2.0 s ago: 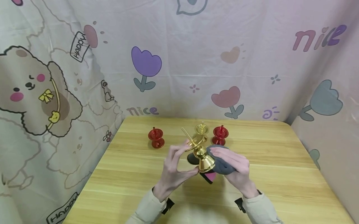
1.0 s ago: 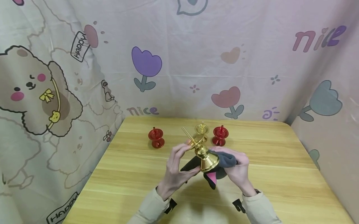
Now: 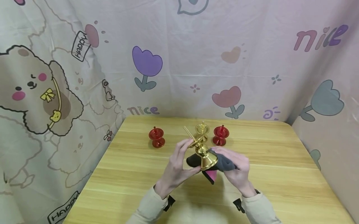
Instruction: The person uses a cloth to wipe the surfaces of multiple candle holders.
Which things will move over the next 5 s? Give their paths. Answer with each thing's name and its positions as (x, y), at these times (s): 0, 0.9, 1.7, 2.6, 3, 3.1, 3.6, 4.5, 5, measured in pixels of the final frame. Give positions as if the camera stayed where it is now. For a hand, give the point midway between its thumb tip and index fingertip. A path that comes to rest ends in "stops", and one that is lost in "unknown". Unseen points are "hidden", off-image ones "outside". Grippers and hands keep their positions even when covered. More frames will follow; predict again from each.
gold candle holder: (203, 152) (204, 151) (197, 154) (181, 135) stops
left hand: (193, 156) (195, 154) (193, 150) (177, 133) (178, 133) (178, 134) (177, 135) (148, 139) (150, 136)
right hand: (213, 157) (214, 156) (209, 161) (224, 154) (226, 155) (226, 154) (227, 152) stops

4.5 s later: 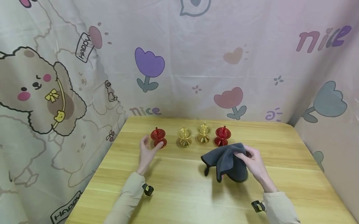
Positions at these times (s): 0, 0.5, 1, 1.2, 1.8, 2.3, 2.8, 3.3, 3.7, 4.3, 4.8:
red candle holder: (159, 138) (159, 137) (160, 138) (165, 140) (194, 160) (201, 158) (203, 158) (200, 162) (201, 163) stops
gray and pink cloth: (227, 161) (225, 163) (225, 163) (227, 159) (224, 159) (220, 162) (219, 161) (215, 165) (216, 165) (215, 168) (217, 168)
left hand: (150, 140) (152, 136) (155, 136) (161, 137) (193, 152) (200, 153) (203, 153) (204, 157) (207, 159) stops
right hand: (232, 152) (230, 153) (231, 153) (234, 150) (230, 146) (221, 152) (212, 151) (205, 157) (207, 157) stops

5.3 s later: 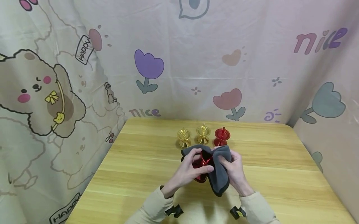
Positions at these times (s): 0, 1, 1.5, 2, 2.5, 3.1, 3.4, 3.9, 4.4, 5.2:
gray and pink cloth: (218, 167) (216, 167) (219, 163) (219, 164) (218, 164) (216, 162) (215, 163) (214, 163) (212, 162) (211, 165)
left hand: (208, 160) (203, 156) (204, 165) (202, 164) (200, 164) (199, 164) (199, 163) (195, 163) stops
right hand: (212, 154) (213, 162) (217, 158) (217, 159) (215, 159) (212, 157) (212, 157) (210, 158) (208, 158) (207, 160)

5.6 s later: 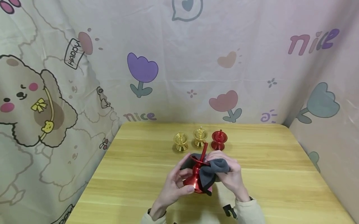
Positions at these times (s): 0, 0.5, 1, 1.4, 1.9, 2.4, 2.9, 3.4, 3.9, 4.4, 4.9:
red candle holder: (197, 171) (195, 170) (197, 167) (198, 167) (200, 168) (200, 167) (194, 154) (195, 153) stops
gray and pink cloth: (210, 170) (207, 169) (209, 167) (210, 166) (212, 166) (212, 164) (206, 162) (206, 161) (205, 160) (204, 160) (208, 159)
left hand: (191, 172) (190, 171) (191, 169) (192, 168) (192, 168) (192, 167) (189, 158) (190, 158) (189, 155) stops
right hand: (206, 165) (204, 165) (205, 162) (205, 161) (207, 161) (207, 156) (203, 157) (201, 156) stops

